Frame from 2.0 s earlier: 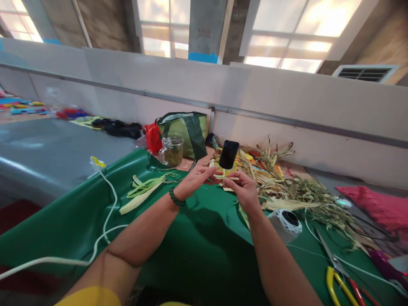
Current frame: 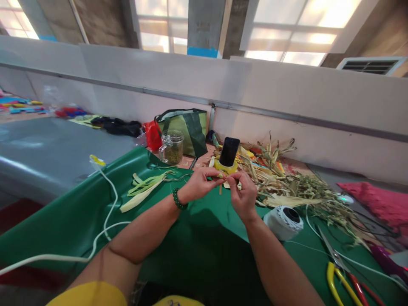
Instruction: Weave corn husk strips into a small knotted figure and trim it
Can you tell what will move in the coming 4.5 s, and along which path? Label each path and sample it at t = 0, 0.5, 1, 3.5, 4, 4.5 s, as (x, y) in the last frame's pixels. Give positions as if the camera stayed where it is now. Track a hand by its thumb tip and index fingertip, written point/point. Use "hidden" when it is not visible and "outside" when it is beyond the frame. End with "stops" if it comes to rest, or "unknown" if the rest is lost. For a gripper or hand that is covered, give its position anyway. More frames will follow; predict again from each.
small knotted corn husk figure: (222, 179) (218, 171) (220, 171) (217, 194) (212, 191) (209, 190)
left hand: (231, 183)/(227, 183) (223, 170)/(218, 166) (226, 174)/(225, 171) unknown
right hand: (229, 176)/(228, 183) (216, 178)/(217, 175) (218, 177)/(216, 188) outside (218, 190)/(211, 191) (216, 189)/(211, 185)

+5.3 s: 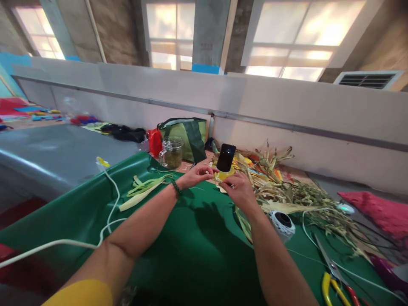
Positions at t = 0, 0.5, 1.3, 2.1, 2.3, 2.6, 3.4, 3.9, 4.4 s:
left hand: (214, 178)/(213, 178) (219, 186)/(222, 177) (217, 181)/(211, 181) (217, 183)/(211, 183) (213, 174)/(215, 178) (214, 180)/(214, 180) (214, 182)/(214, 184) (218, 186)/(218, 187) (216, 188)/(222, 168)
right hand: (220, 182)/(221, 186) (220, 184)/(221, 191) (214, 183)/(214, 179) (213, 183)/(213, 184) (214, 182)/(213, 182) (213, 182)/(214, 184) (214, 184)/(215, 191) (215, 179)/(217, 184) (215, 186)/(215, 185)

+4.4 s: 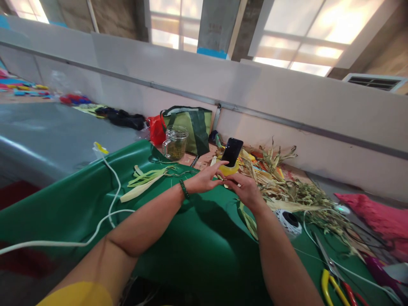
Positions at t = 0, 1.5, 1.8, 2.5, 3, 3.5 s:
left hand: (223, 183)/(230, 163) (226, 186)/(223, 189) (228, 182)/(225, 184) (225, 183)/(222, 184) (227, 179)/(224, 181) (226, 176)/(221, 180)
right hand: (223, 181)/(221, 180) (226, 182)/(229, 189) (226, 176)/(229, 185) (225, 179)/(222, 182) (227, 174)/(229, 183) (229, 171)/(226, 174)

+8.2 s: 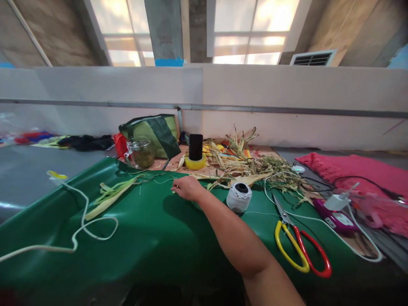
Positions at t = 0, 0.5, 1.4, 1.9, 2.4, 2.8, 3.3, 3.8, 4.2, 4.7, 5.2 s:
pale dried corn husk: (203, 176) (199, 177) (185, 156) (191, 159) (187, 161) (189, 160) (186, 160) (185, 161) (182, 163) (199, 197) (199, 197)
light green corn husk: hidden hidden (203, 200) (203, 200) (203, 200) (203, 200) (203, 200) (203, 200) (204, 192) (191, 165) (178, 166)
right hand: (172, 189)/(175, 189) (196, 176)/(194, 175) (191, 165)/(184, 167) (188, 163)/(198, 172) (192, 165)/(198, 171) (191, 167)/(196, 172) (190, 166)/(196, 174) (189, 163)/(198, 173) (204, 194)/(206, 192) (194, 157)/(200, 164) (185, 168)/(193, 173)

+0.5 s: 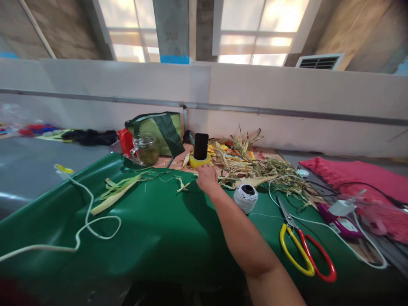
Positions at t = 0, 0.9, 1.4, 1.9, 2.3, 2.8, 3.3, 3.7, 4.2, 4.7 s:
pale dried corn husk: (204, 176) (194, 155) (198, 158) (194, 160) (196, 159) (193, 159) (193, 160) (189, 162) (206, 196) (206, 196)
light green corn husk: hidden (209, 199) (209, 199) (209, 199) (209, 199) (209, 199) (209, 199) (210, 192) (200, 164) (187, 164)
right hand: (202, 175)/(199, 174) (198, 164)/(191, 166) (195, 162)/(204, 172) (198, 164)/(204, 170) (197, 166)/(202, 172) (196, 165)/(202, 173) (196, 162)/(204, 173) (209, 193)/(211, 192) (202, 157)/(208, 164) (193, 167)/(199, 172)

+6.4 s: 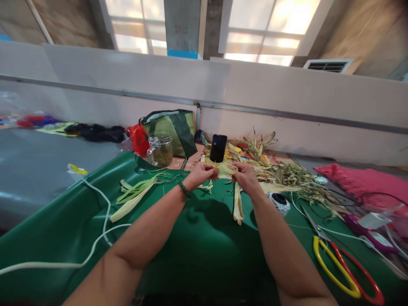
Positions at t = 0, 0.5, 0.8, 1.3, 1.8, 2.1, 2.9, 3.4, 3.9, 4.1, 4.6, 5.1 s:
light green corn husk: (224, 170) (225, 167) (224, 172) (224, 170) (223, 173) (222, 172) (222, 173) (215, 166) (208, 159) (211, 158) (215, 164) (217, 161)
left hand: (224, 170)/(217, 175) (227, 172)/(220, 174) (220, 171)/(217, 174) (222, 173)/(218, 176) (224, 173)/(219, 174) (224, 173)/(219, 175) (226, 175)/(216, 177) (212, 167)/(208, 169) (215, 164)/(208, 166) (218, 166)/(211, 167) (219, 169)/(215, 163) (222, 167)/(215, 170)

